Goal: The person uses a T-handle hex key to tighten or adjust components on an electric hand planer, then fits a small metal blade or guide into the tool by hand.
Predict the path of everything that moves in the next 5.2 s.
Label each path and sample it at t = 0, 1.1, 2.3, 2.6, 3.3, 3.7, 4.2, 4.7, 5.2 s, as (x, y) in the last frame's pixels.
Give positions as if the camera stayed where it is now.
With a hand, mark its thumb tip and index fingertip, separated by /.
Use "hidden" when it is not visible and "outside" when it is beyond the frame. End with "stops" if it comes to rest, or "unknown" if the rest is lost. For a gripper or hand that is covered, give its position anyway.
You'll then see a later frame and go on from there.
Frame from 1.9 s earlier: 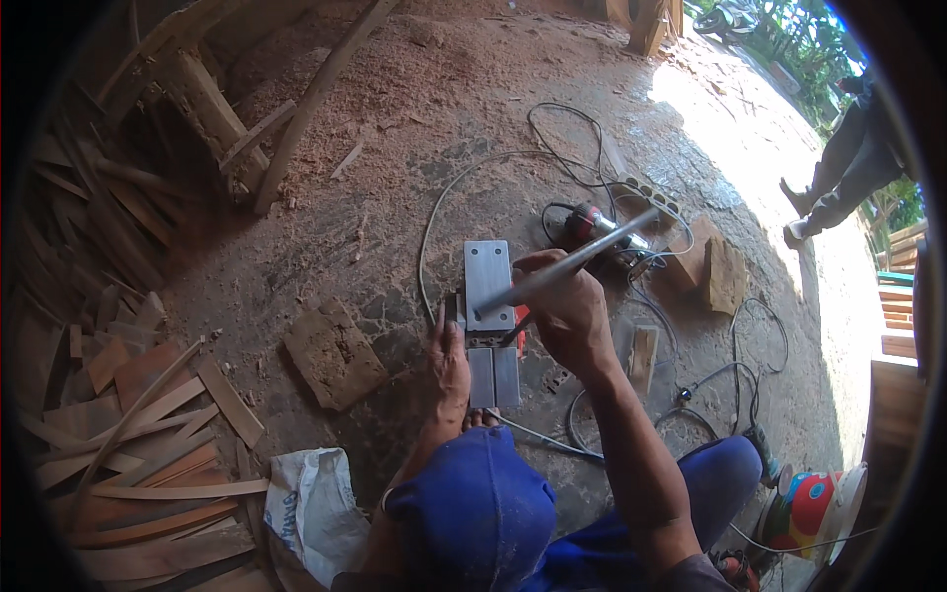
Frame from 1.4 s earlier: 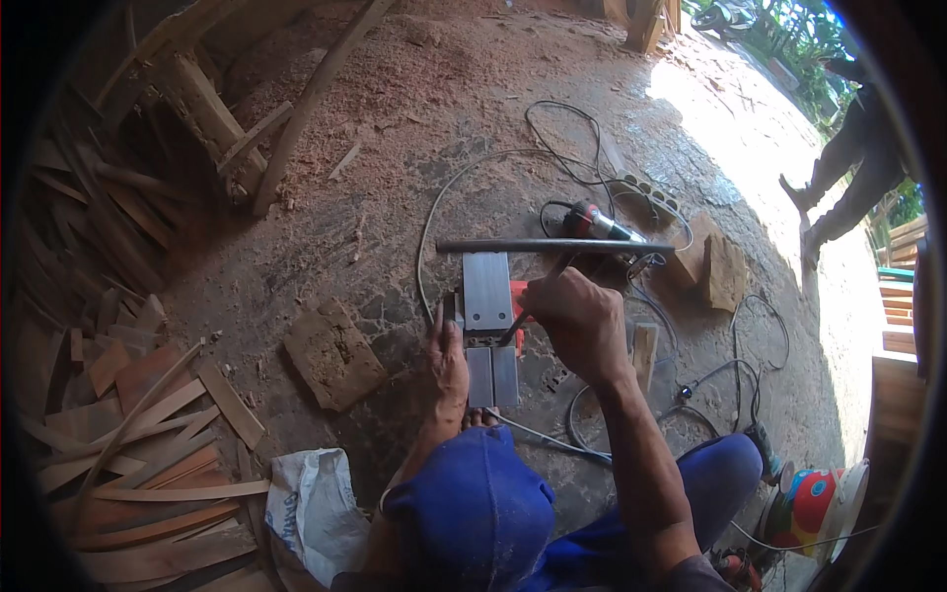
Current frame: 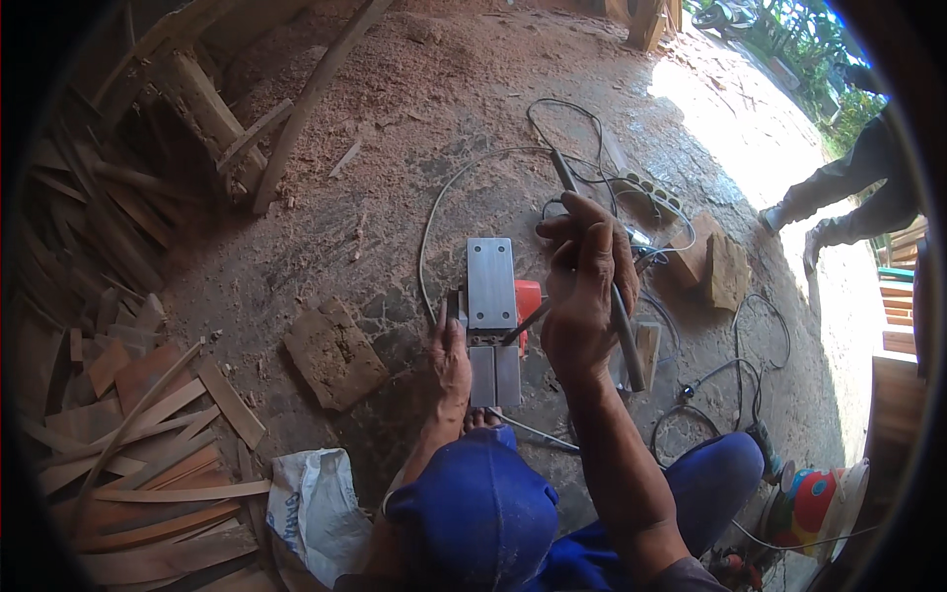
T-handle hex wrench: (599, 266) (566, 260) (530, 265) (534, 260) (546, 229) (514, 259) (496, 275) stops
right hand: (607, 228)/(569, 202) (590, 228)/(548, 196) (541, 237)/(532, 200) (543, 229)/(522, 222) (530, 231)/(535, 197) (533, 272)/(524, 264) (515, 289)/(513, 290) stops

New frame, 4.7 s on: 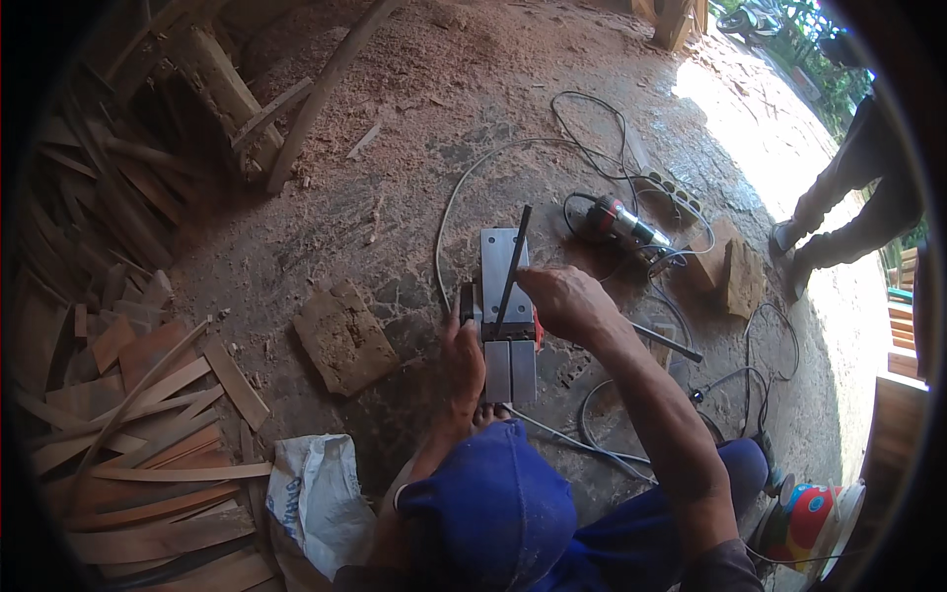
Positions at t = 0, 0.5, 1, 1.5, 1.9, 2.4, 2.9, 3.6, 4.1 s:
T-handle hex wrench: (516, 271) (521, 269) (539, 268) (542, 269) (540, 268) (566, 260) (560, 275) (592, 322) (563, 414)
orange electric hand planer: (507, 317) (507, 317) (507, 317) (507, 317) (507, 317) (507, 317) (507, 317) (506, 312) (528, 308)
left hand: (468, 322)/(460, 298) (467, 321)/(459, 297) (466, 319)/(462, 295) (465, 318)/(459, 295) (465, 318)/(461, 293) (468, 316)/(466, 289) (465, 315)/(465, 291) (458, 312)/(459, 293) (475, 303)/(481, 284)
right hand: (536, 287)/(531, 287) (537, 287)/(531, 284) (552, 288)/(540, 279) (557, 287)/(546, 284) (552, 290)/(544, 283) (572, 276)/(568, 272) (566, 292)/(560, 285) (582, 334)/(586, 325) (570, 280)/(562, 268)

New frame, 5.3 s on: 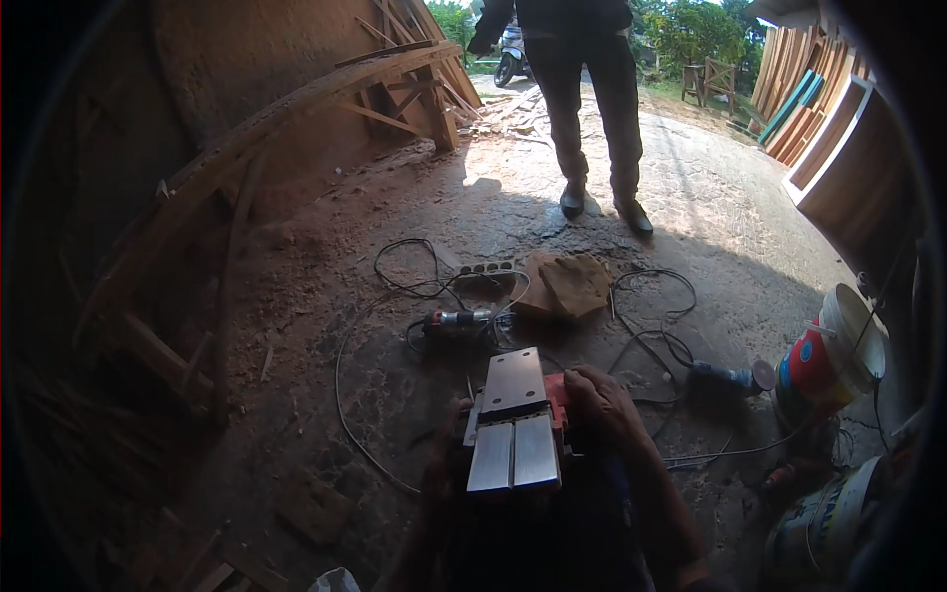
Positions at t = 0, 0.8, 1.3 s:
orange electric hand planer: (515, 417) (521, 411) (530, 398)
left hand: (479, 459)/(457, 404) (479, 406)/(478, 392) (476, 390)/(481, 395)

